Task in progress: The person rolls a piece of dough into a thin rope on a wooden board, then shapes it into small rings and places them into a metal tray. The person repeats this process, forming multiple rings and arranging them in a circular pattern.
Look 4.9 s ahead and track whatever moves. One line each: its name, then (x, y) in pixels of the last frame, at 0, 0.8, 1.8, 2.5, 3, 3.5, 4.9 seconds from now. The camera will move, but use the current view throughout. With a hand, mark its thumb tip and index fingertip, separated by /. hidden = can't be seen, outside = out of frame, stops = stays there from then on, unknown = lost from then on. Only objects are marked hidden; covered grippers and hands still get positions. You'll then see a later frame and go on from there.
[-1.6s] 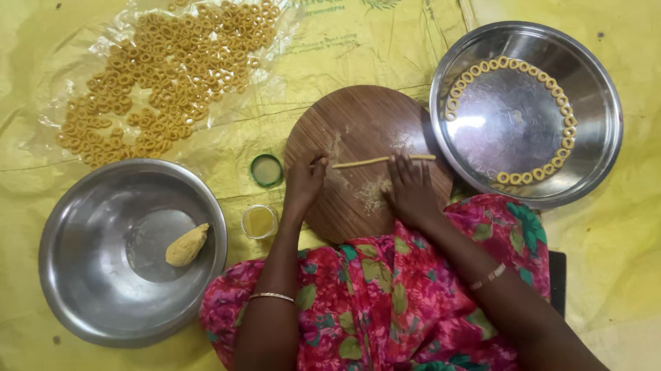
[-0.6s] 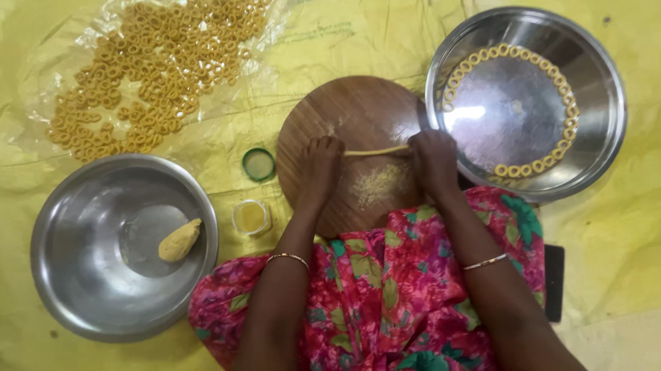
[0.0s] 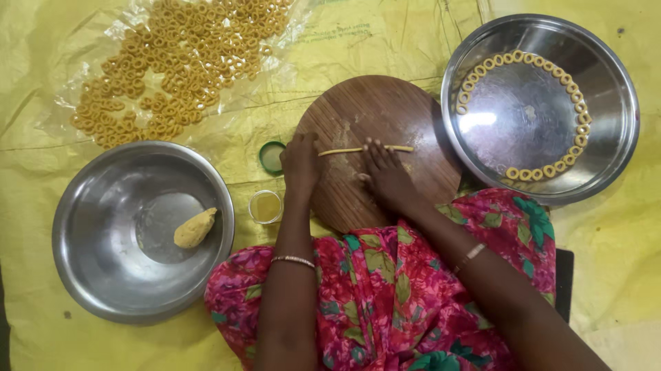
yellow dough rope: (359, 149) (358, 146) (366, 151) (363, 141) (369, 140) (380, 157) (349, 152)
left hand: (315, 151)/(316, 136) (311, 144)/(306, 129) (326, 136)/(314, 118) (333, 148)/(323, 129) (336, 150)/(326, 131) (336, 167)/(338, 150) (308, 149)/(307, 133)
right hand: (361, 175)/(365, 145) (362, 165)/(374, 135) (373, 177)/(384, 147) (384, 154)/(397, 126) (392, 149)/(407, 123) (427, 161)/(424, 150) (371, 168)/(384, 137)

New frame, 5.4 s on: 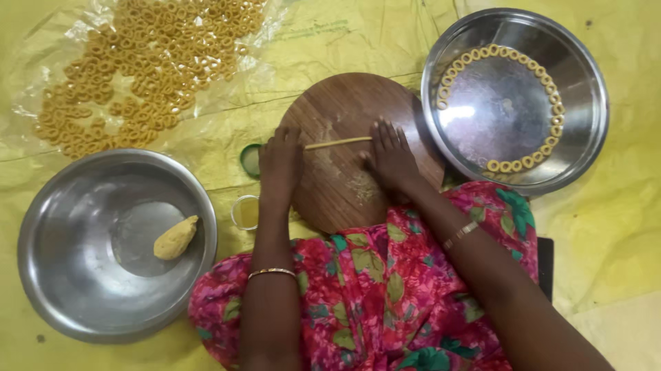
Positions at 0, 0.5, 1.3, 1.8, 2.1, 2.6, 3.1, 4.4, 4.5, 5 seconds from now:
yellow dough rope: (341, 142) (347, 136) (355, 150) (363, 149) (364, 147) (343, 144) (339, 139) (350, 139) (349, 139) (354, 142)
left hand: (300, 146)/(298, 130) (310, 148)/(308, 130) (312, 148)/(310, 129) (313, 163)/(313, 140) (315, 158)/(313, 148) (290, 146)/(292, 141) (294, 149)/(292, 142) (298, 146)/(298, 136) stops
right hand: (362, 154)/(376, 124) (370, 148)/(382, 118) (386, 170)/(397, 141) (423, 152)/(422, 132) (420, 139)/(411, 124) (395, 145)/(392, 141) (366, 142)/(376, 114) (385, 146)/(397, 117) (386, 146)/(399, 118) (398, 154)/(409, 129)

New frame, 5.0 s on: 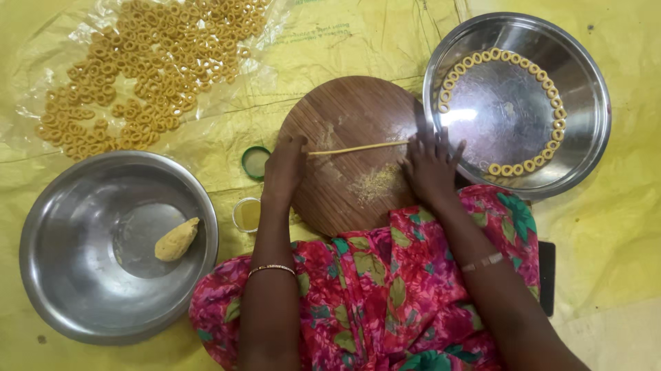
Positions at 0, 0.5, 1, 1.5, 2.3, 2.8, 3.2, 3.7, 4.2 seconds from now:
yellow dough rope: (359, 148) (364, 147) (369, 110) (351, 118) (349, 108) (351, 106) (350, 107) (352, 104) (350, 110)
left hand: (304, 154)/(305, 142) (308, 156)/(308, 140) (314, 129)/(316, 103) (344, 147)/(351, 153) (349, 136)/(351, 132) (353, 137)/(356, 136) (357, 141)/(356, 138) (356, 138)/(351, 135) (338, 128)/(336, 125)
right hand: (402, 161)/(414, 136) (417, 145)/(417, 138) (448, 133)/(447, 130) (364, 183)/(360, 177) (367, 143)/(363, 133) (367, 139)/(363, 134) (373, 136)/(368, 130) (363, 146)/(364, 138) (356, 150)/(355, 141)

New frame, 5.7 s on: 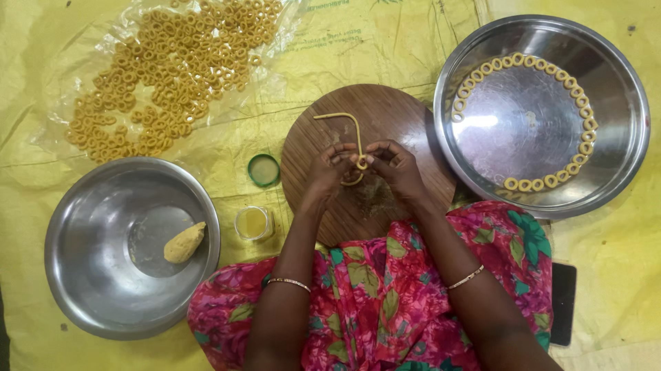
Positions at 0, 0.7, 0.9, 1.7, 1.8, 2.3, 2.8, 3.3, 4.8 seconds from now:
yellow dough rope: (357, 128) (361, 126) (359, 123) (354, 132) (354, 132) (351, 133) (346, 134) stops
small dough ring: (362, 163) (334, 170) (332, 168) hidden hidden hidden hidden hidden hidden
small dough ring: hidden hidden hidden hidden hidden hidden hidden (341, 157) (354, 163)
left hand: (356, 157)/(355, 147) (326, 169)/(328, 164) (325, 167)/(328, 155) (352, 156)/(355, 150) (354, 156)/(355, 148) (359, 157)/(359, 154) (364, 162)/(362, 156) (340, 153)/(337, 149) (351, 158)/(347, 151)
right hand: (369, 159)/(369, 150) (352, 188)/(353, 177) (369, 157)/(376, 155) (375, 161)/(372, 155) (373, 162)/(371, 154) (368, 164)/(364, 160) (369, 165)/(363, 157) (368, 181)/(360, 167) (371, 160)/(370, 154)

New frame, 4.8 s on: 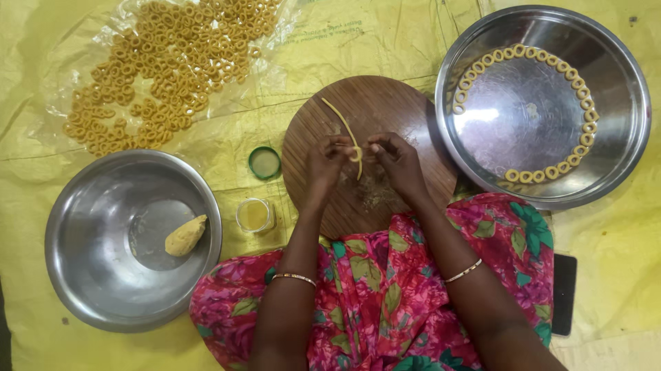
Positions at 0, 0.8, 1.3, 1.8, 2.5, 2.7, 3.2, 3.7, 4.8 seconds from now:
yellow dough rope: (347, 128) (360, 121) (359, 132) (360, 130) (359, 131) (357, 130) (363, 136) (377, 142) hidden
small dough ring: (355, 154) (365, 179) stops
small dough ring: hidden hidden hidden hidden hidden hidden hidden (340, 149) (361, 149)
left hand: (352, 150)/(348, 142) (360, 156)/(360, 159) (357, 146)/(362, 143) (359, 146)/(363, 145) (362, 150)/(362, 146) (362, 150)/(361, 147) (362, 153)/(359, 148) (351, 143)/(347, 137) (357, 145)/(360, 142)
right hand: (372, 151)/(371, 145) (381, 149)/(385, 144) (378, 150)/(376, 146) (374, 151)/(372, 148) (371, 154)/(371, 151) (374, 152)/(369, 150) (371, 159)/(366, 149) (393, 144)/(396, 132) (369, 154)/(371, 145)

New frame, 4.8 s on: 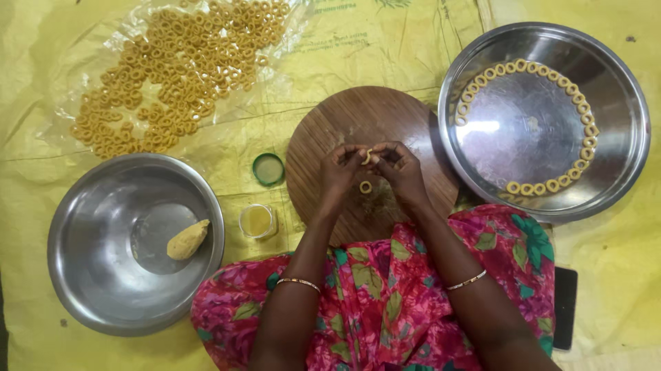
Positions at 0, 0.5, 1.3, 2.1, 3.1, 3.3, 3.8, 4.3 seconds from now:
yellow dough rope: hidden hidden (388, 137) (391, 144) (378, 162) (379, 155) (378, 148) (374, 156)
small dough ring: (367, 157) (376, 154) (337, 139) (366, 155) hidden hidden hidden hidden
left hand: (362, 152)/(365, 149) (369, 151)/(371, 147) (350, 141)/(344, 130) (360, 152)/(360, 146) (367, 149)/(368, 148) (371, 148)/(375, 151) (366, 148)/(370, 144) (374, 155)/(372, 151)
right hand: (375, 161)/(376, 152) (384, 154)/(387, 144) (441, 133)/(440, 128) (411, 163)/(418, 157) (391, 169)/(386, 159) (392, 160)/(391, 154) (384, 159)/(382, 151) (381, 158)/(378, 153)

